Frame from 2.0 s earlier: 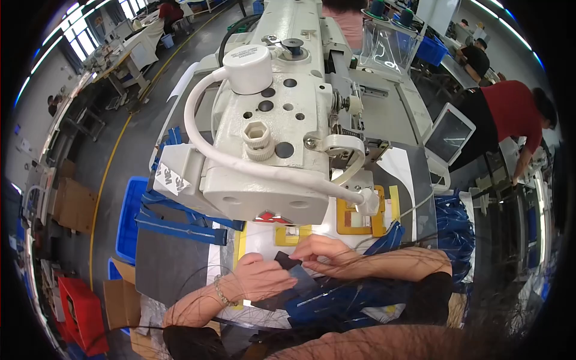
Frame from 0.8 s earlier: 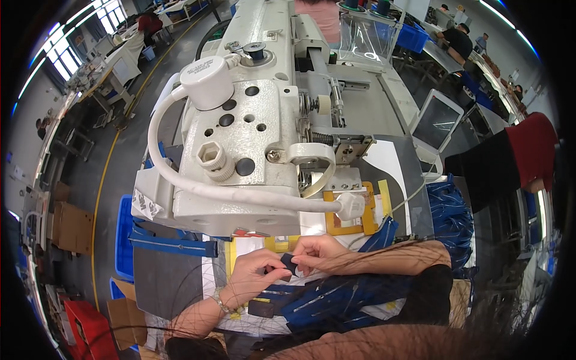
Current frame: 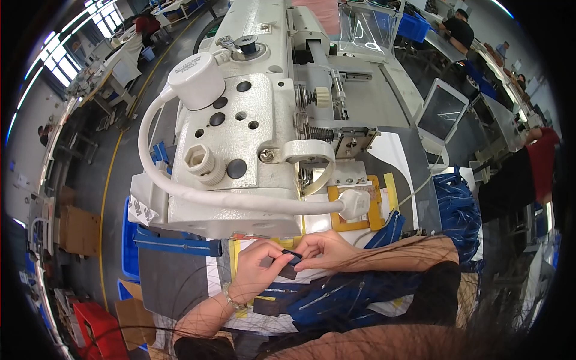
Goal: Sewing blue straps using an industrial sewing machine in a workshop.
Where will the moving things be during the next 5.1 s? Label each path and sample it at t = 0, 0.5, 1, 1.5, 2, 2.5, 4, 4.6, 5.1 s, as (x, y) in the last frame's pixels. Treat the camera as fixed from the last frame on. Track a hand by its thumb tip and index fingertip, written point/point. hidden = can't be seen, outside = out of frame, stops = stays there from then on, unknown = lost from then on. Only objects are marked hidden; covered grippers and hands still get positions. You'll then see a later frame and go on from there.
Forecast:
left hand: (290, 257)/(282, 257) (288, 256)/(281, 258) (288, 256)/(280, 259) (289, 255)/(279, 260) (292, 257)/(283, 260) (286, 260)/(275, 256) stops

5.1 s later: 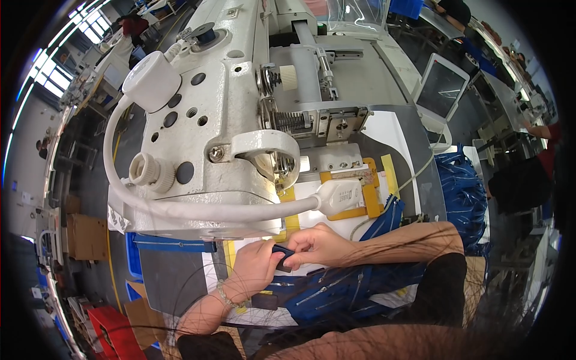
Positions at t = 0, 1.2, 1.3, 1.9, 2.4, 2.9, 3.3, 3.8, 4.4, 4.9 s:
right hand: (289, 266)/(292, 261) (288, 256)/(287, 251) (288, 255)/(287, 252) (290, 252)/(296, 258) (290, 250)/(295, 257) (290, 254)/(292, 257) (289, 262)/(291, 257) (288, 257)/(294, 257) stops

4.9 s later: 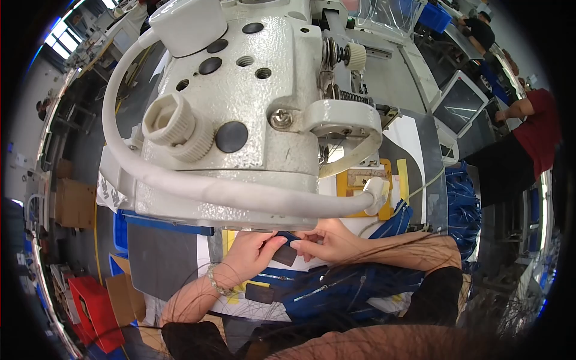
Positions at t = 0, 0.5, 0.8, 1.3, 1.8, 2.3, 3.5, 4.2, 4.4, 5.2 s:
small dark navy fabric tab: (287, 238) (289, 238) (288, 244) (287, 231) (288, 232) (289, 232) (288, 232) (290, 234) (289, 233) (289, 216)
left hand: (284, 239)/(280, 239) (284, 243)/(277, 244) (281, 249)/(272, 248) (287, 243)/(281, 242) (286, 240)/(283, 244) (286, 236)/(276, 242) (281, 229)/(273, 234) (283, 235)/(274, 238) (282, 239)/(274, 241) (290, 251)/(281, 240)
right hand: (295, 246)/(299, 250) (293, 249)/(297, 251) (294, 255)/(301, 248) (294, 241)/(302, 245) (293, 240)/(304, 245) (294, 240)/(308, 245) (292, 243)/(304, 243) (296, 244)/(301, 240) (298, 238)/(301, 231) (317, 206)/(307, 203)

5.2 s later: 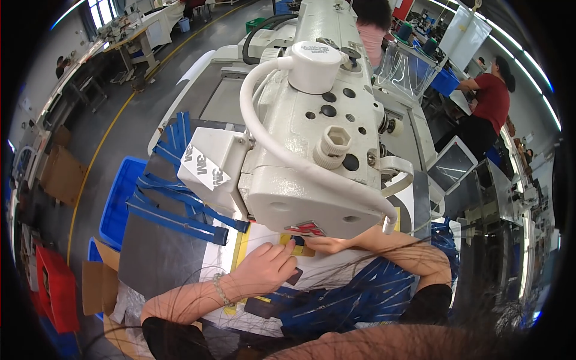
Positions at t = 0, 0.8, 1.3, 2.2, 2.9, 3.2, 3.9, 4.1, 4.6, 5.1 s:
left hand: (293, 271)/(288, 261) (287, 273)/(290, 259) (291, 278)/(290, 264) (290, 272)/(294, 256) (284, 262)/(272, 259) (293, 256)/(277, 247) (283, 255)/(282, 247) (281, 245)/(287, 238) stops
right hand: (322, 236)/(315, 232) (314, 229)/(309, 229) (317, 229)/(308, 228) (319, 230)/(307, 225) (322, 253)/(309, 245) (321, 252)/(308, 244) (325, 237)/(324, 234) (321, 251)/(310, 247) (320, 253)/(304, 243) (325, 238)/(315, 232)

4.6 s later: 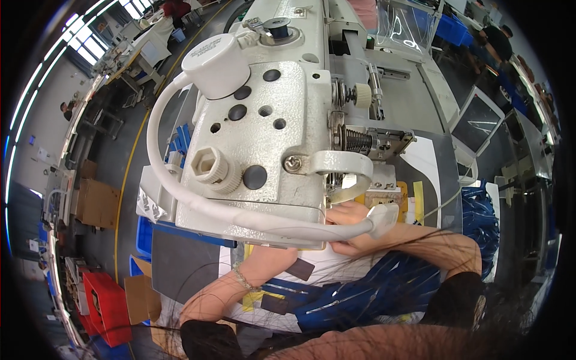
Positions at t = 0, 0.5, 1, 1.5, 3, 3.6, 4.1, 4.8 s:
left hand: (299, 237)/(300, 230) (299, 237)/(302, 230) (291, 239)/(295, 230) (295, 240)/(298, 233) (290, 246)/(292, 238) (283, 247)/(284, 245) (282, 246)/(283, 242) (272, 231)/(271, 217)
right hand: (335, 244)/(317, 235) (340, 226)/(327, 222) (336, 231)/(332, 220) (337, 231)/(323, 228) (341, 238)/(328, 230) (341, 240)/(324, 237) (332, 238)/(319, 232) (325, 247)/(319, 238)

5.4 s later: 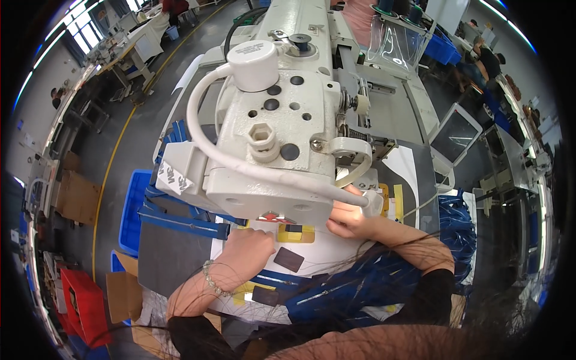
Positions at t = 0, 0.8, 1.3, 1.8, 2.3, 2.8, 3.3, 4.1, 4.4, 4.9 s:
blue zipper strap: hidden hidden hidden (352, 233) (365, 239) (351, 231) (349, 222) (386, 218) hidden hidden
left hand: (270, 249)/(263, 249) (293, 261)/(294, 253) (301, 273)/(299, 266) (287, 254)/(277, 248) (301, 260)/(297, 250) (307, 262)/(305, 234) (304, 262)/(302, 235) (310, 277)/(310, 254) stops
right hand: (328, 218)/(323, 215) (366, 272)/(364, 267) (367, 304)/(351, 300) (344, 230)/(350, 233) (310, 222)/(317, 216) (369, 254)/(351, 221) (346, 207)/(344, 188) (341, 240)/(328, 227) (344, 238)/(333, 229) (346, 244)/(336, 235)

